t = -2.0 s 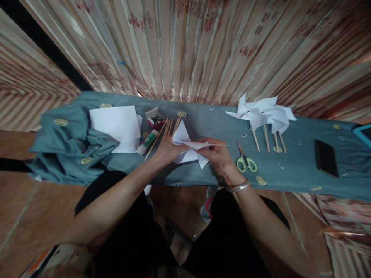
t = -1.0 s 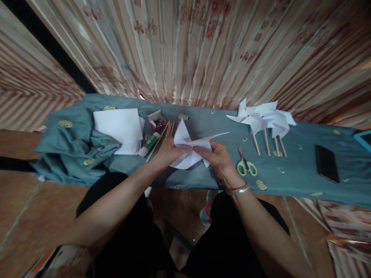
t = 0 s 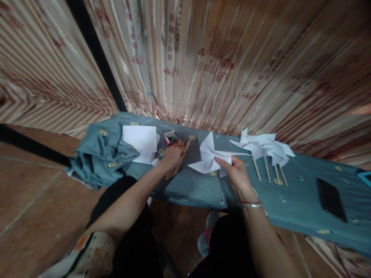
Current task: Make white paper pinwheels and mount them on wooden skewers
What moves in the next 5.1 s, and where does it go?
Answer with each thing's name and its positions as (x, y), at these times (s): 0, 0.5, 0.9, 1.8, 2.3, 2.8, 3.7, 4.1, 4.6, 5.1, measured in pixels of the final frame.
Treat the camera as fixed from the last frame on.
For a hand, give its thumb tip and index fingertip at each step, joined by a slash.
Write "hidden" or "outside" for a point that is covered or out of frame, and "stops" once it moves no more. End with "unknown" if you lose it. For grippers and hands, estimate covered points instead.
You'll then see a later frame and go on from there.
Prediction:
white paper pinwheel: (212, 158) (202, 172) (201, 174) (202, 174) (206, 172) (222, 170) stops
wooden skewer: hidden hidden hidden hidden (196, 157) (209, 164) stops
left hand: (184, 154)/(186, 153) (185, 153)/(186, 154) (186, 153)/(185, 154) (186, 154)/(187, 154) (196, 159)/(197, 157) (207, 166)/(205, 171) stops
right hand: (215, 159)/(217, 157) (210, 171)/(208, 169) (209, 174)/(206, 172) (210, 174)/(206, 172) (216, 173)/(211, 170) (230, 173)/(226, 165) (230, 173)/(227, 166) stops

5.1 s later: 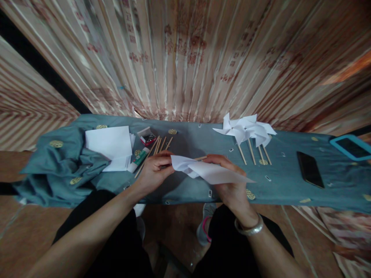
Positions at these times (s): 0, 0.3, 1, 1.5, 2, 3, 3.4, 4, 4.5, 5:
white paper pinwheel: (198, 168) (198, 168) (198, 167) (195, 162) (186, 170) (176, 184) stops
wooden skewer: (185, 161) (185, 162) (185, 162) (177, 173) (169, 182) (169, 225) (170, 224) (170, 219) (170, 224) (169, 224)
left hand: (182, 166)/(180, 169) (182, 166)/(180, 170) (182, 167)/(182, 168) (181, 166)/(183, 167) (180, 183)/(177, 182) (177, 205)/(173, 203) (176, 204)/(180, 208) stops
right hand: (206, 170)/(203, 163) (207, 170)/(203, 164) (206, 168)/(203, 163) (201, 162)/(202, 159) (189, 169)/(188, 164) (178, 180)/(179, 177) stops

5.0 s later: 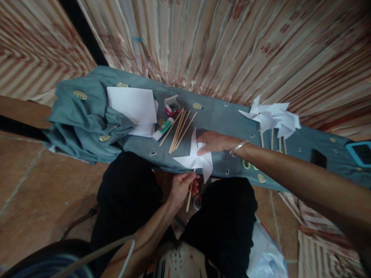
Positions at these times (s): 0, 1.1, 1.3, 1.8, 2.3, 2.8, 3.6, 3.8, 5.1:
white paper pinwheel: (196, 157) (226, 184) (233, 195) (249, 218) (253, 224) (250, 221) (206, 168) (198, 161) (197, 159)
wooden skewer: (191, 188) (207, 175) (214, 182) (224, 196) (228, 202) (228, 202) (194, 209) (192, 198) (191, 192)
left hand: (199, 172)/(199, 178) (208, 184)/(203, 188) (214, 196)/(206, 208) (223, 217)/(218, 216) (227, 226)/(223, 220) (226, 227)/(220, 223) (207, 190)/(205, 191) (204, 181)/(201, 183) (200, 175)/(199, 180)
right hand: (199, 155)/(199, 152) (240, 187)/(234, 182) (244, 196)/(240, 189) (264, 215)/(256, 210) (269, 219)/(262, 215) (265, 216)/(258, 212) (211, 167)/(207, 166) (204, 160)/(199, 159) (202, 158)/(201, 159)

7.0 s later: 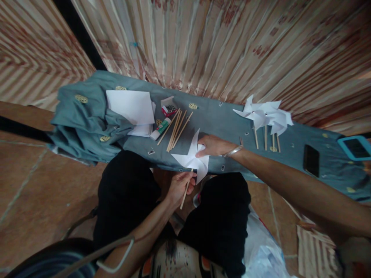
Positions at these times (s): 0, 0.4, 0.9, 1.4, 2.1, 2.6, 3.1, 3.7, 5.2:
white paper pinwheel: (194, 158) (195, 158) (195, 158) (195, 159) (194, 158) (194, 157) (193, 157) (194, 156) (195, 149)
wooden skewer: (187, 188) (187, 188) (188, 185) (188, 181) (189, 182) (190, 181) (190, 182) (191, 181) (189, 179)

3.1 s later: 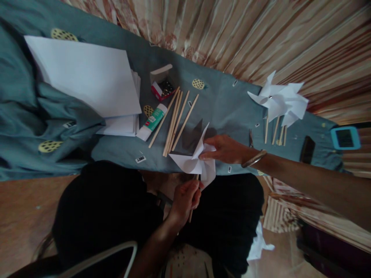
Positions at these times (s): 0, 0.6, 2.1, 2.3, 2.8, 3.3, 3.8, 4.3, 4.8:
white paper pinwheel: (197, 159) (197, 158) (206, 157) (209, 155) (217, 147) (246, 130) (244, 119) (248, 89) (243, 88)
wooden skewer: (195, 193) (196, 191) (197, 198) (199, 199) (206, 199) (224, 183) (223, 172) (225, 148) (223, 138)
left hand: (201, 180)/(202, 188) (201, 178)/(202, 189) (208, 189)/(206, 188) (211, 192)/(207, 188) (232, 200)/(219, 189) (256, 184)/(237, 169) (249, 167)/(233, 159) (243, 148)/(230, 141) (232, 143)/(226, 138)
right hand: (199, 156)/(203, 155) (200, 156)/(203, 155) (245, 167)/(245, 150) (242, 190)/(242, 172) (201, 223)/(194, 220) (213, 207)/(209, 210) (214, 196)/(207, 199) (217, 174)/(208, 176) (215, 163)/(208, 166)

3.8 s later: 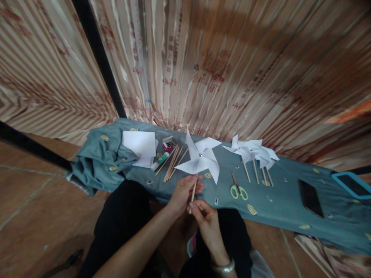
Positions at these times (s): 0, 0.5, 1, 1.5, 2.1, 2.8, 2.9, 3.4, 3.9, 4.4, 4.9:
white paper pinwheel: (200, 155) (199, 144) (201, 144) (204, 148) (206, 148) (207, 150) (207, 150) (208, 151) (206, 149) (205, 147) (203, 145)
wooden skewer: (195, 185) (195, 171) (197, 168) (199, 171) (200, 173) (200, 172) (200, 173) (200, 175) (199, 173) (199, 170) (198, 168)
left hand: (200, 175)/(202, 179) (200, 168)/(200, 169) (201, 169)/(200, 168) (203, 174)/(201, 171) (204, 176)/(203, 173) (204, 176)/(204, 175) (206, 176)/(205, 175) (204, 177)/(203, 175) (203, 175)/(202, 172) (202, 173)/(201, 170) (201, 171)/(200, 168)
right hand: (190, 203)/(189, 213) (191, 186)/(190, 193) (193, 183)/(192, 188) (221, 171)/(219, 173) (213, 171)/(211, 176) (205, 173)/(204, 177) (203, 173)/(202, 177) (231, 168)/(229, 167) (224, 155)/(223, 152) (219, 159)/(219, 159) (212, 161)/(213, 161)

